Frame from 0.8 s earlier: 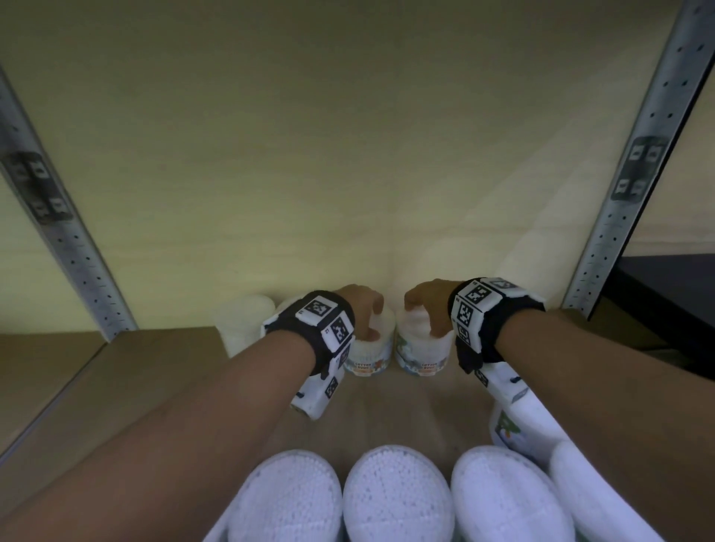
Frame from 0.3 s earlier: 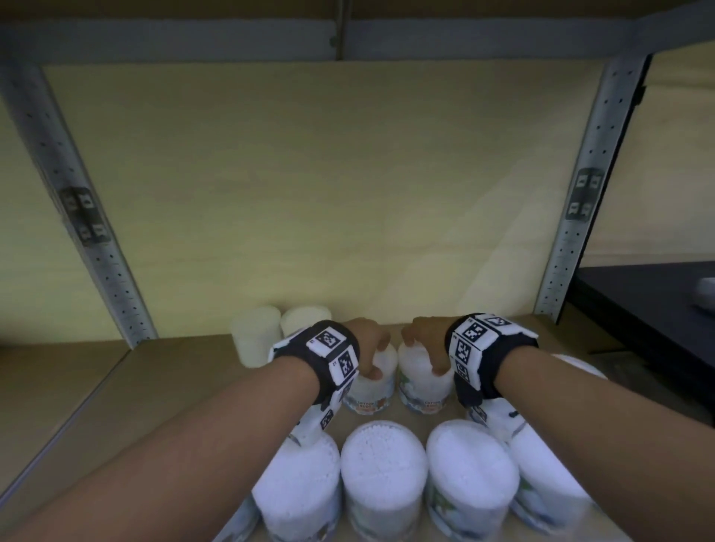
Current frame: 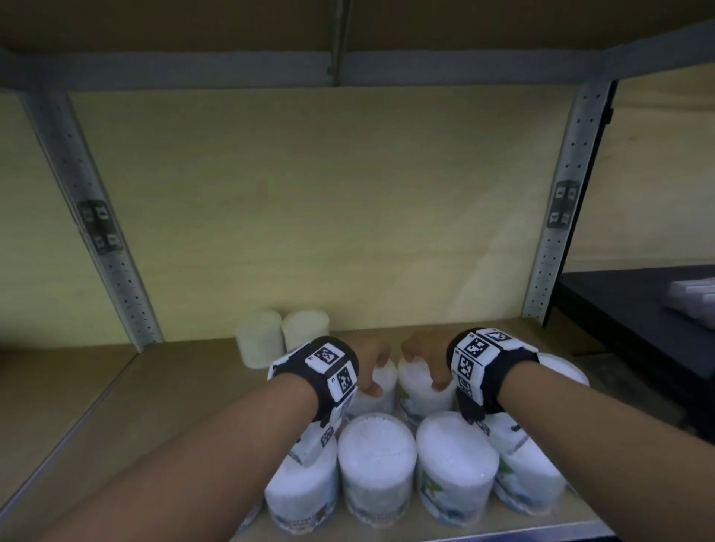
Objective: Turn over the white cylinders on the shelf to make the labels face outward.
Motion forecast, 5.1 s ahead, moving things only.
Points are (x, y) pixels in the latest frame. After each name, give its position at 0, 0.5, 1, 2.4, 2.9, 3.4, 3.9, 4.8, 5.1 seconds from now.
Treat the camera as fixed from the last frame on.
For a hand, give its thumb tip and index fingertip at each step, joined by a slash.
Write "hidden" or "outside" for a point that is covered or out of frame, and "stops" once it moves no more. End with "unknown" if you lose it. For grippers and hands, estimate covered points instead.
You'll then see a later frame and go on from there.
white cylindrical cotton swab tub: (423, 390) (424, 395) (420, 406) stops
white cylindrical cotton swab tub: (306, 330) (306, 330) (306, 330) (288, 338) stops
left hand: (381, 388)/(383, 358) (380, 405)/(379, 373) (357, 377)/(349, 358) (266, 327)/(258, 313) (265, 328)/(259, 313) (266, 328)/(260, 313) (265, 329)/(260, 314) (265, 329)/(261, 314) (249, 334)/(266, 317)
right hand: (438, 391)/(412, 357) (436, 397)/(413, 364) (411, 373)/(400, 346) (291, 327)/(305, 314) (311, 326)/(293, 320) (292, 332)/(307, 309) (291, 328)/(300, 309) (296, 334)/(299, 310) (297, 333)/(298, 310)

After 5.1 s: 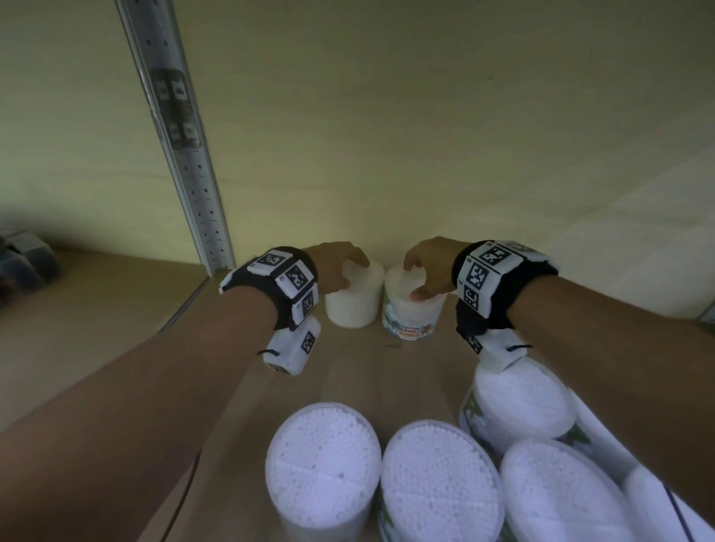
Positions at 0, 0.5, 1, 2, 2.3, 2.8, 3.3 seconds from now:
white cylindrical cotton swab tub: (354, 297) (354, 299) (355, 300) (355, 295) (356, 296) (351, 325) (347, 376)
white cylindrical cotton swab tub: (411, 306) (412, 307) (412, 306) (411, 306) (411, 306) (412, 334) (408, 366)
left hand: (344, 281)/(364, 262) (376, 277)/(353, 261) (343, 276)/(370, 266) (365, 276)/(363, 255) (365, 281)/(365, 260) (359, 311)/(361, 285) (354, 370)/(360, 333)
right hand: (408, 291)/(407, 260) (407, 292)/(407, 260) (412, 286)/(409, 257) (416, 276)/(416, 258) (410, 290)/(412, 262) (416, 332)/(411, 297) (413, 390)/(404, 343)

